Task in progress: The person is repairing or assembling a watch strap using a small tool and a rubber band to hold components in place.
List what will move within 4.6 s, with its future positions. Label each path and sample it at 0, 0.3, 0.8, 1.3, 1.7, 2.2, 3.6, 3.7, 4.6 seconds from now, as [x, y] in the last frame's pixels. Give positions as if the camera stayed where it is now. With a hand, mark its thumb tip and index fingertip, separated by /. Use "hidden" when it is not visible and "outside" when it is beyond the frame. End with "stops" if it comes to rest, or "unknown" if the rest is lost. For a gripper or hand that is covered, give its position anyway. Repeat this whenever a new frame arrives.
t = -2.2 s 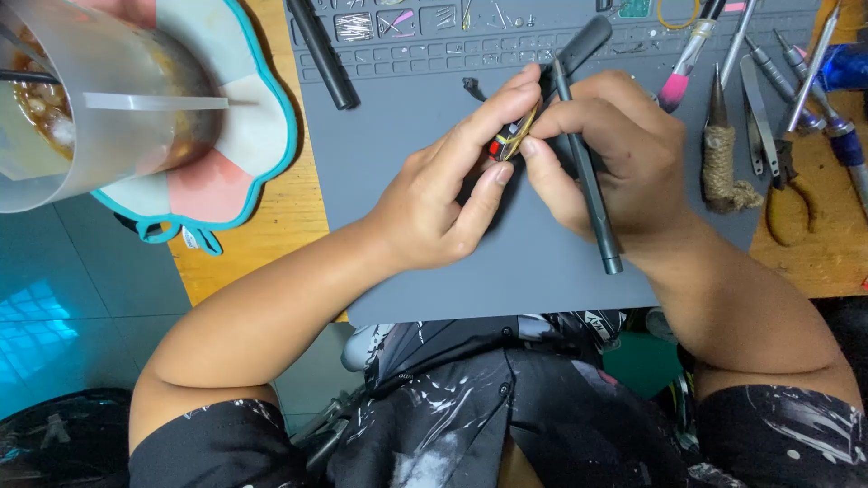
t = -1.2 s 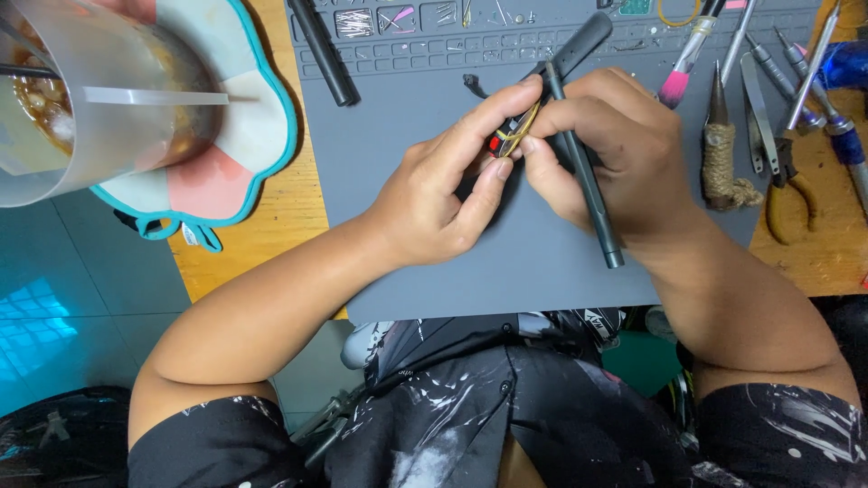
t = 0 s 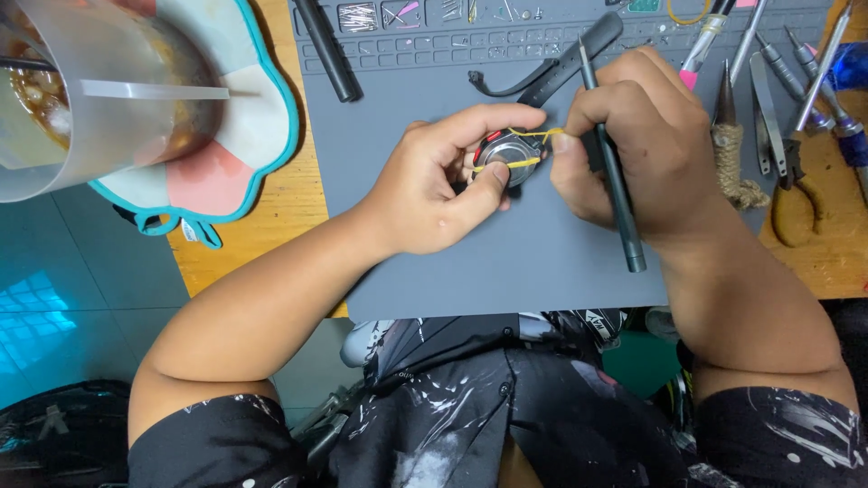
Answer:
black and red watch case: [507, 156] [504, 167] [507, 124] [512, 111] [504, 129] [505, 131] [500, 113] [503, 112] [498, 129]
silver watch case back: [509, 160] [504, 170] [508, 126] [513, 114] [505, 132] [506, 133] hidden hidden hidden
black pen-shaped tool: [612, 156] [624, 141] [647, 111] [645, 206] [637, 215] [629, 218] [593, 214] [585, 212] [580, 217]
yellow rubber band: [534, 134] [587, 79] [635, 55] [620, 65] stops
yellow rubber band: [518, 164] [516, 175] [516, 129] [514, 118] [507, 133] [507, 134] [510, 106] [509, 105] [522, 118]
left hand: [500, 166]/[536, 122] [500, 165]/[526, 74] [491, 131]/[526, 78] [501, 146]/[511, 53] [503, 161]/[507, 80] [506, 159]/[513, 84] [500, 144]/[489, 130] [505, 155]/[493, 137] [502, 148]/[495, 124]
right hand: [564, 128]/[580, 127] [578, 113]/[601, 113] [653, 78]/[650, 72] [587, 182]/[577, 149] [590, 198]/[573, 170] [583, 198]/[572, 174] [547, 174]/[544, 161] [546, 178]/[541, 159] [548, 185]/[539, 167]

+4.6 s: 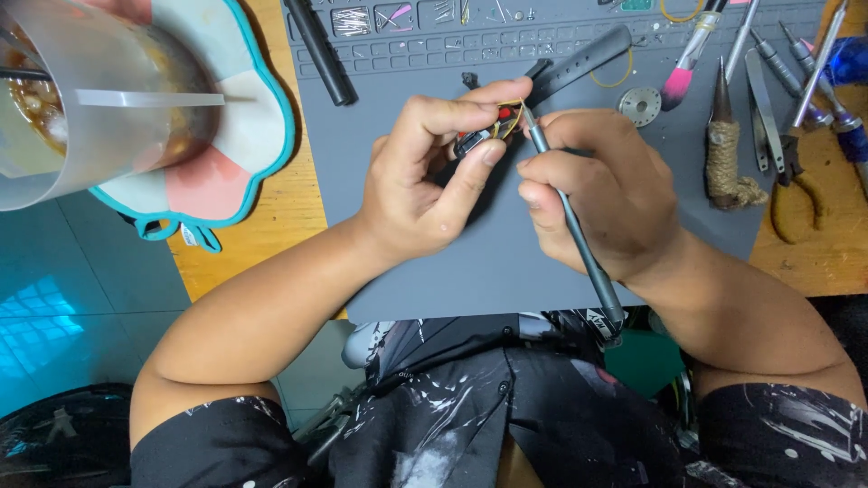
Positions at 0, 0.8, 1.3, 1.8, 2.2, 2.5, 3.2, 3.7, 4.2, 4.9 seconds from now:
black and red watch case: [488, 130] [473, 129] [474, 122] [486, 135] [503, 167] [486, 133] [486, 120] stops
silver watch case back: hidden [474, 130] [476, 123] [490, 139] [506, 170] [488, 134] [488, 119] stops
black pen-shaped tool: [571, 217] [597, 165] [641, 189] [625, 185] [624, 135] [633, 145] [565, 175] [563, 182] [581, 177] [587, 201]
yellow rubber band: [511, 119] [482, 129] [483, 114] [505, 128] [522, 161] [503, 121] [486, 128] [497, 139] stops
left hand: [492, 149]/[484, 126] [475, 118]/[492, 69] [474, 125]/[490, 61] [495, 139]/[516, 91] [510, 165]/[538, 124] [490, 122]/[520, 85] [478, 105]/[500, 78] [492, 118]/[504, 86] [483, 109]/[496, 82] [482, 113]/[495, 80]
right hand: [539, 186]/[531, 168] [547, 167]/[542, 138] [566, 168]/[544, 164] [537, 161]/[535, 173] [536, 145]/[536, 187] [541, 142]/[538, 187] [512, 149]/[526, 169] [543, 130]/[529, 177] [545, 135]/[545, 168] [538, 167]/[555, 196]

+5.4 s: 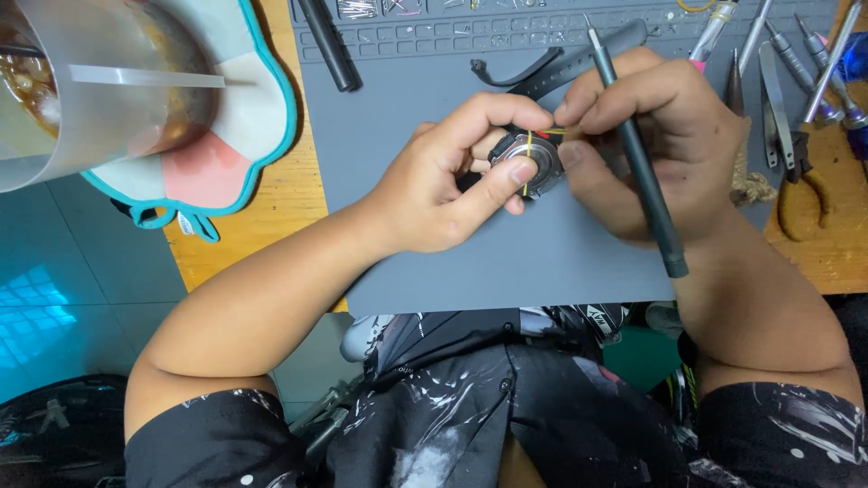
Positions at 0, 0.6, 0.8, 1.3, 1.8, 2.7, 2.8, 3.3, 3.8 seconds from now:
black and red watch case: [526, 163] [507, 129] [502, 125] [510, 144] [501, 118] [508, 112] [506, 109] [508, 119] [521, 135]
silver watch case back: [528, 165] [509, 130] [503, 126] [512, 144] [501, 117] [509, 117] [506, 114] [510, 123] [524, 138]
black pen-shaped tool: [633, 148] [605, 184] [587, 188] [623, 174] [606, 202] [648, 96] [610, 136] [563, 199] [579, 197]
yellow rubber band: [533, 145] [502, 130] [496, 126] [541, 121] [538, 149] [613, 2] stops
left hand: [525, 166]/[541, 126] [494, 120]/[525, 94] [489, 110]/[522, 87] [508, 132]/[534, 105] [488, 102]/[524, 75] [503, 115]/[527, 78] [499, 112]/[523, 71] [504, 119]/[523, 75] [523, 142]/[542, 94]
right hand: [566, 145]/[599, 118] [545, 160]/[562, 165] [523, 177]/[552, 171] [561, 154]/[591, 160] [552, 170]/[571, 193] [619, 49]/[628, 37] [579, 108]/[581, 107] [595, 201]/[557, 197] [514, 151]/[541, 115]

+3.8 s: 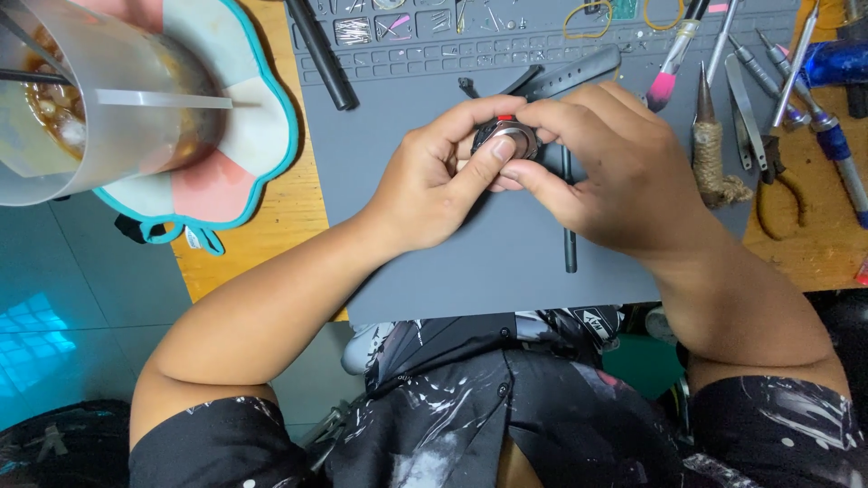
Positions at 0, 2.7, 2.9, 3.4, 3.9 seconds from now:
black and red watch case: [506, 144] [509, 186] [507, 188] [501, 185] [500, 185]
silver watch case back: [509, 146] [513, 189] [511, 191] stops
pink-tipped brush with black handle: [679, 47] [679, 47] [679, 47] [671, 29] hidden
left hand: [508, 149]/[523, 106] [516, 179]/[538, 166] [514, 181]/[536, 165] [507, 181]/[529, 164] [505, 182]/[527, 167]
right hand: [501, 159]/[523, 125] outside/[724, 23] [785, 66]/[760, 82] [674, 7]/[708, 37] [511, 29]/[493, 21]

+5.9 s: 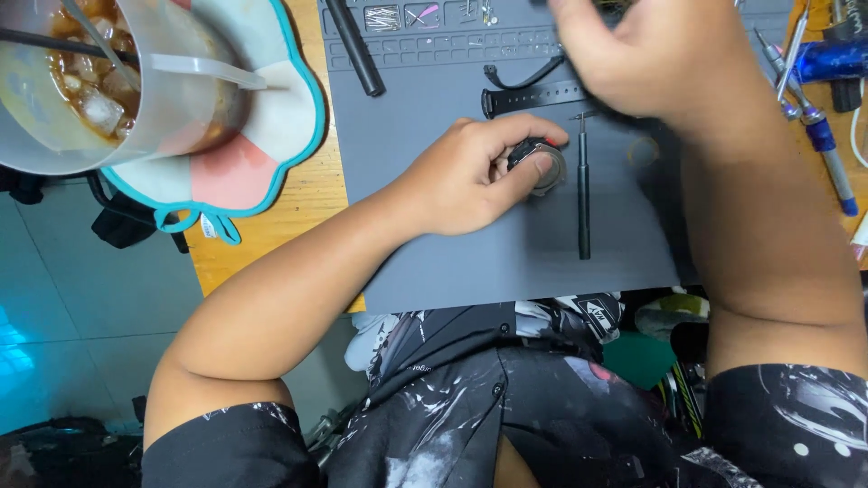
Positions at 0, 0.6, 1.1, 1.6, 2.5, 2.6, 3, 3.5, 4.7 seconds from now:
black and red watch case: [536, 165] [541, 161] [544, 150] [542, 142] [545, 145] [543, 143] [538, 142] [537, 129] [496, 115]
silver watch case back: [541, 168] [550, 164] [553, 151] [553, 142] [556, 147] [554, 145] [549, 144] [546, 129] [541, 156]
left hand: [545, 162]/[561, 146] [549, 157]/[569, 140] [550, 146]/[569, 130] [548, 138]/[565, 116] [543, 135]/[569, 115] [542, 135]/[567, 115] [543, 140]/[561, 121] [540, 123]/[555, 97] [504, 66]/[510, 91]

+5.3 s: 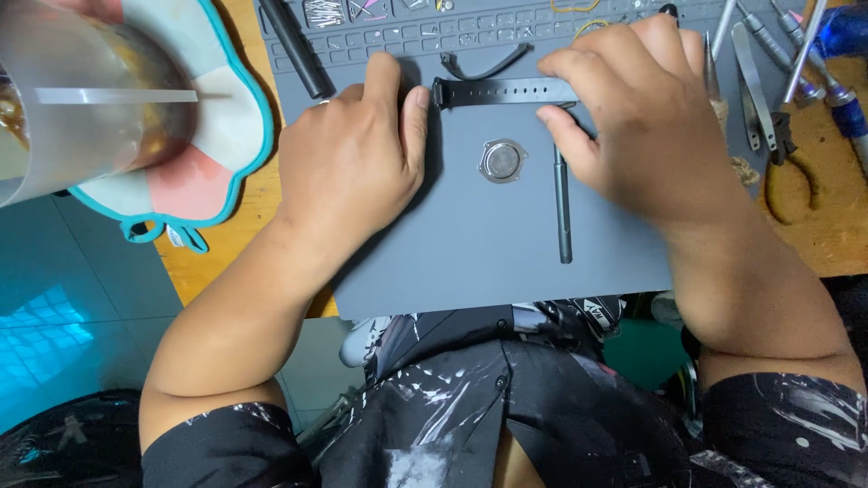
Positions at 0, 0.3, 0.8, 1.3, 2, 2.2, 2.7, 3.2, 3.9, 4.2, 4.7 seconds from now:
long black watch strap with holes: [509, 91] [540, 88] [601, 5] [563, 61] [584, 146] [583, 132] [629, 136] [628, 107] [575, 126] [550, 136] [581, 125]
short black watch strap: [487, 72] [487, 72] [528, 86] [532, 91] [575, 149] [564, 130] [557, 133] [552, 123] [540, 124] [538, 84] [565, 148]
left hand: [420, 95]/[383, 97] [420, 75]/[382, 83] [446, 101]/[481, 77] [536, 104]/[534, 143] [550, 146]/[598, 112] [547, 136]/[580, 91] [507, 135]/[545, 116] [516, 151]/[540, 114] [550, 150]/[561, 120] [543, 102]/[531, 48] [567, 147]/[565, 58]
right hand: [548, 116]/[550, 68] [571, 98]/[569, 73] [647, 43]/[659, 29] [614, 92]/[628, 84] [613, 85]/[652, 66] [609, 77]/[637, 94] [690, 64]/[670, 57] [707, 35]/[684, 27] [581, 105]/[589, 67] [571, 110]/[580, 76] [596, 76]/[607, 68]

